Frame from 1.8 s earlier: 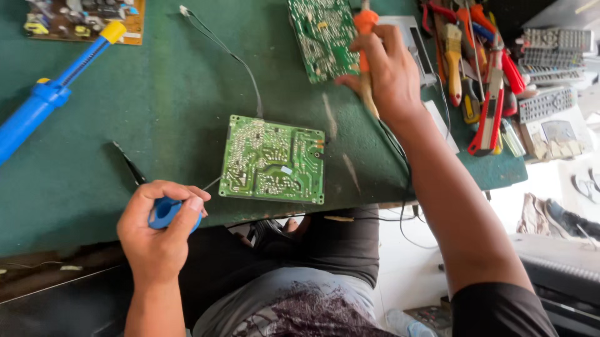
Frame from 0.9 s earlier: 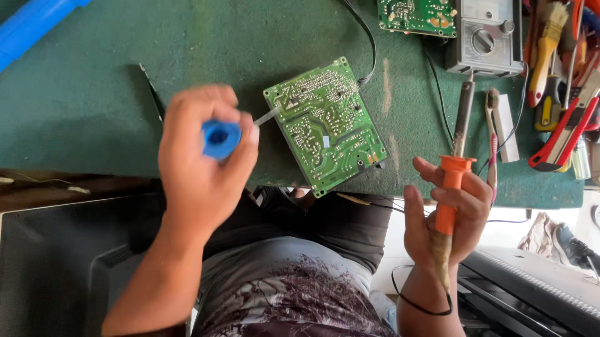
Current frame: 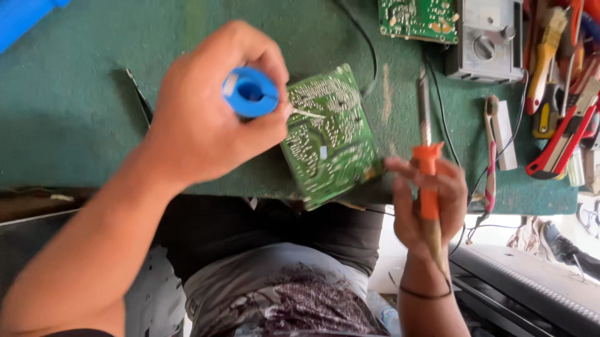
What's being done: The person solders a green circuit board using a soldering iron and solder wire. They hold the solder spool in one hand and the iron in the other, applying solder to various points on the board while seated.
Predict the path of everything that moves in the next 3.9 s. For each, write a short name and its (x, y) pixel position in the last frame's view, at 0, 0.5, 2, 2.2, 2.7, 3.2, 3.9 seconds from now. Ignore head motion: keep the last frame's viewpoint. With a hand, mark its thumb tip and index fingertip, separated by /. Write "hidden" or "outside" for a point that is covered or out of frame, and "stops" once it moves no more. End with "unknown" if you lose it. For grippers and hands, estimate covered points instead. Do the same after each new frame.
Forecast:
orange-handled soldering iron: (427, 153) (508, 235) (389, 199) stops
blue solder wire spool: (250, 93) (284, 82) (296, 127) (296, 127) (296, 125) (298, 126) (297, 117)
green circuit board with black cable: (328, 137) (316, 137) (311, 152) stops
left hand: (285, 106)/(278, 89) (292, 105)/(307, 77) (286, 118)/(305, 105) (285, 117)/(306, 105) (290, 119)/(307, 104) (291, 118)/(307, 105) (291, 110)/(302, 96)
right hand: (401, 179)/(420, 180) (527, 260)/(517, 246) (400, 214)/(407, 207) (401, 212)/(408, 205) (400, 210)/(407, 203) stops

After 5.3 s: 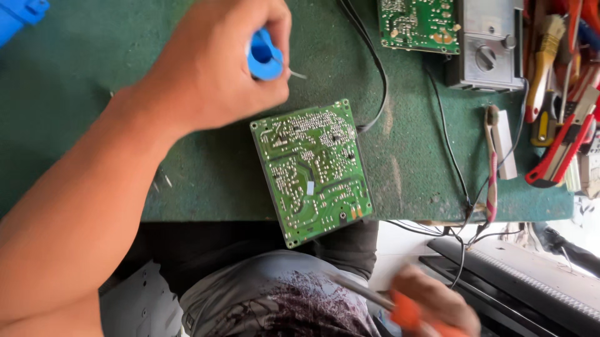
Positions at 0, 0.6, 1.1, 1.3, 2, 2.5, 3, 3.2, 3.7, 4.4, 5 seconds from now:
orange-handled soldering iron: (405, 311) (352, 322) (340, 320) (335, 320) (350, 296) (357, 282) (358, 282) (354, 283) (346, 297) (332, 305) (580, 280)
blue solder wire spool: (264, 54) (201, 113) (188, 135) (188, 135) (188, 135) (188, 135) (188, 135) (188, 135) (188, 135) (188, 135) (187, 98)
left hand: (277, 75)/(272, 58) (235, 141)/(217, 119) (206, 301)/(225, 266) (227, 317)/(258, 297) (256, 299)/(246, 297) (255, 292)/(264, 281) (261, 304)/(246, 298) (261, 297)/(281, 284) (229, 277)/(240, 248) (225, 269)/(234, 251) (205, 117)/(180, 79)
right hand: (397, 307)/(398, 298) outside outside outside (363, 319)/(367, 313) (375, 299)/(376, 284) (376, 297)/(375, 284) (369, 305)/(374, 288) (355, 321)/(359, 324) (337, 331)/(343, 316) (565, 281)/(536, 268)

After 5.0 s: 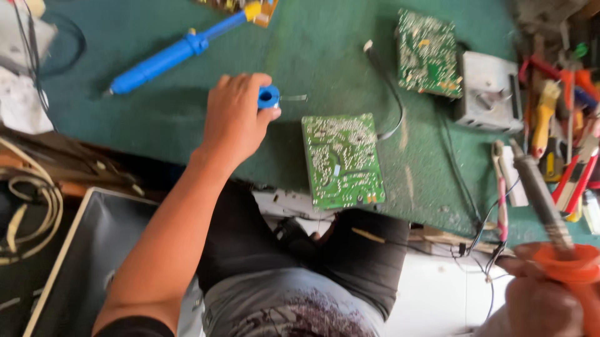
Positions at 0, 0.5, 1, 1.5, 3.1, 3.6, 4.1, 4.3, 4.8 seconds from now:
orange-handled soldering iron: (570, 264) (411, 215) (387, 237) (347, 266) (351, 276) (395, 251) (437, 228) (454, 220) (481, 215)
blue solder wire spool: (267, 98) (319, 230) (331, 262) (317, 268) (287, 261) (250, 178) (280, 163) stops
left hand: (275, 112)/(268, 84) (331, 249)/(337, 212) (330, 263)/(349, 238) (328, 294)/(328, 254) (319, 273)/(305, 258) (291, 178)/(270, 165) (317, 159)/(301, 146) (317, 159)/(303, 147) (317, 157)/(307, 145)
right hand: (555, 263)/(532, 258) (372, 242)/(402, 251) (363, 262)/(385, 270) (340, 301)/(333, 279) (344, 302)/(354, 294) unknown

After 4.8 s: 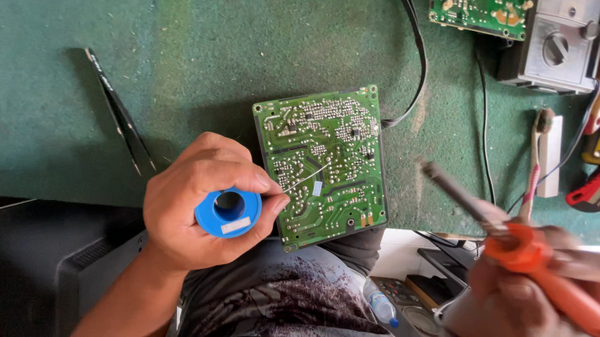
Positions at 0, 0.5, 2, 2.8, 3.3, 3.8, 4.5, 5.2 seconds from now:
orange-handled soldering iron: (517, 249) (506, 231) (416, 238) (414, 236) (415, 237) (415, 237) (428, 240) (415, 237)
blue solder wire spool: (228, 209) (227, 212) (264, 210) (268, 208) stops
left hand: (287, 193)/(266, 185) (284, 193)/(262, 189) (310, 195)/(296, 188) (313, 191)/(298, 187) stops
right hand: (513, 237)/(523, 266) (543, 292)/(554, 255) (434, 266)/(436, 249) (431, 264)/(434, 247) (430, 264)/(430, 243) (429, 263)/(432, 248) (443, 268)/(447, 253) (431, 264)/(434, 250)

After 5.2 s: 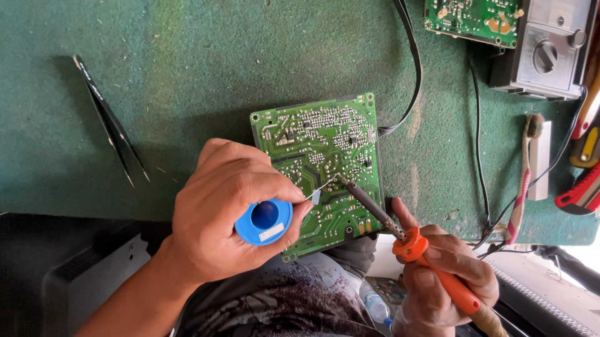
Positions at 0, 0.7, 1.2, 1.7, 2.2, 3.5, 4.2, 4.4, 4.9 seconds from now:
orange-handled soldering iron: (411, 245) (433, 247) (432, 244) (416, 243) (409, 238) (407, 238) (420, 241) (413, 244) (408, 241)
left hand: (310, 199)/(294, 196) (307, 199)/(293, 196) (306, 203)/(291, 198) (298, 201)/(283, 194) (300, 199)/(284, 193) (302, 198)/(287, 194) (300, 199)/(284, 195) (302, 200)/(287, 198) (305, 200)/(289, 198)
right hand: (427, 272)/(430, 258) (459, 276)/(456, 257) (458, 270)/(454, 254) (445, 269)/(438, 249) (436, 262)/(431, 245) (434, 264)/(429, 244) (447, 266)/(442, 249) (441, 267)/(436, 249) (437, 266)/(431, 248)

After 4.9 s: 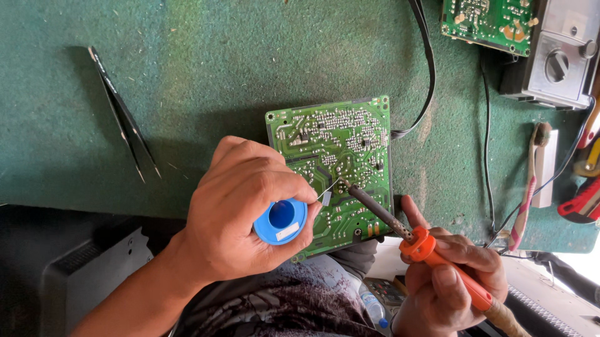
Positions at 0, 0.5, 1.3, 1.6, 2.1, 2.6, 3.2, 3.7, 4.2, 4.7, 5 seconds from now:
orange-handled soldering iron: (418, 245) (418, 245) (417, 245) (426, 247) (419, 248) (419, 248) (418, 248) (418, 248) (441, 253) (427, 249) (422, 248)
left hand: (320, 201)/(305, 198) (321, 199)/(307, 198) (320, 200)/(305, 197) (323, 201)/(308, 199) (323, 201)/(310, 201) (325, 198)/(310, 200) (327, 197)/(312, 199) (326, 197)/(313, 198) (314, 203)/(303, 187) stops
right hand: (447, 271)/(440, 252) (446, 271)/(438, 250) (445, 272)/(440, 252) (455, 273)/(450, 257) (446, 273)/(441, 255) (446, 275)/(439, 252) (446, 274)/(437, 251) (446, 274)/(439, 254) (470, 278)/(463, 267) (460, 273)/(450, 257) (454, 271)/(445, 254)

